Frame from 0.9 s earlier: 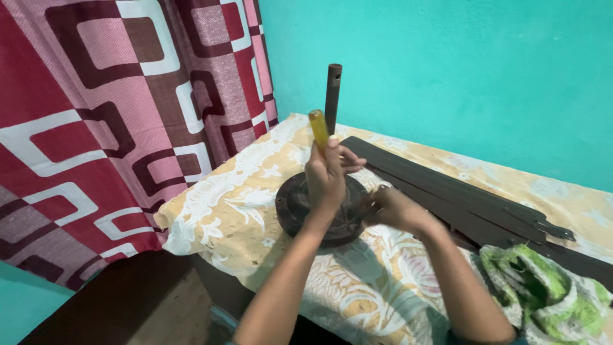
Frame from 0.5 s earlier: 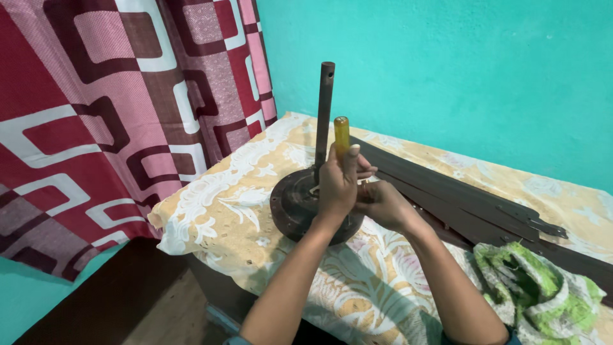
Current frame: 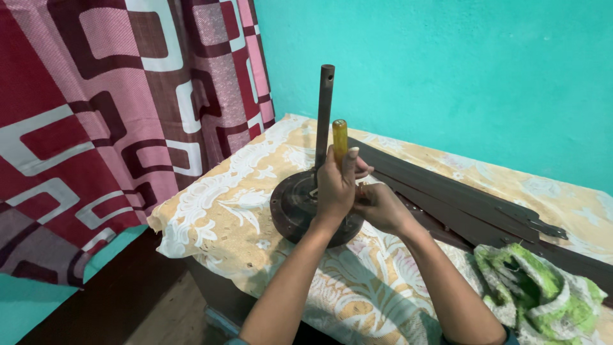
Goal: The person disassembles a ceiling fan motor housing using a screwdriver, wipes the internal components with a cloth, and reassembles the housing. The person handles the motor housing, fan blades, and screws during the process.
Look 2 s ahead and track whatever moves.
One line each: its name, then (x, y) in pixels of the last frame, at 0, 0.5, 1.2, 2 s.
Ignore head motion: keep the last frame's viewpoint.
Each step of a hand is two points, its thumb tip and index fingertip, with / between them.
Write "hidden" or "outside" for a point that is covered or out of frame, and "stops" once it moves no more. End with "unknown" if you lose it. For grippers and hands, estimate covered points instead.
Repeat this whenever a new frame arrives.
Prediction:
left hand: (355, 151)/(356, 158) (355, 149)/(356, 155) (359, 151)/(348, 149) (359, 145)/(354, 131)
right hand: (348, 208)/(348, 208) (347, 210)/(350, 209) (349, 212)/(347, 205) (351, 195)/(350, 182)

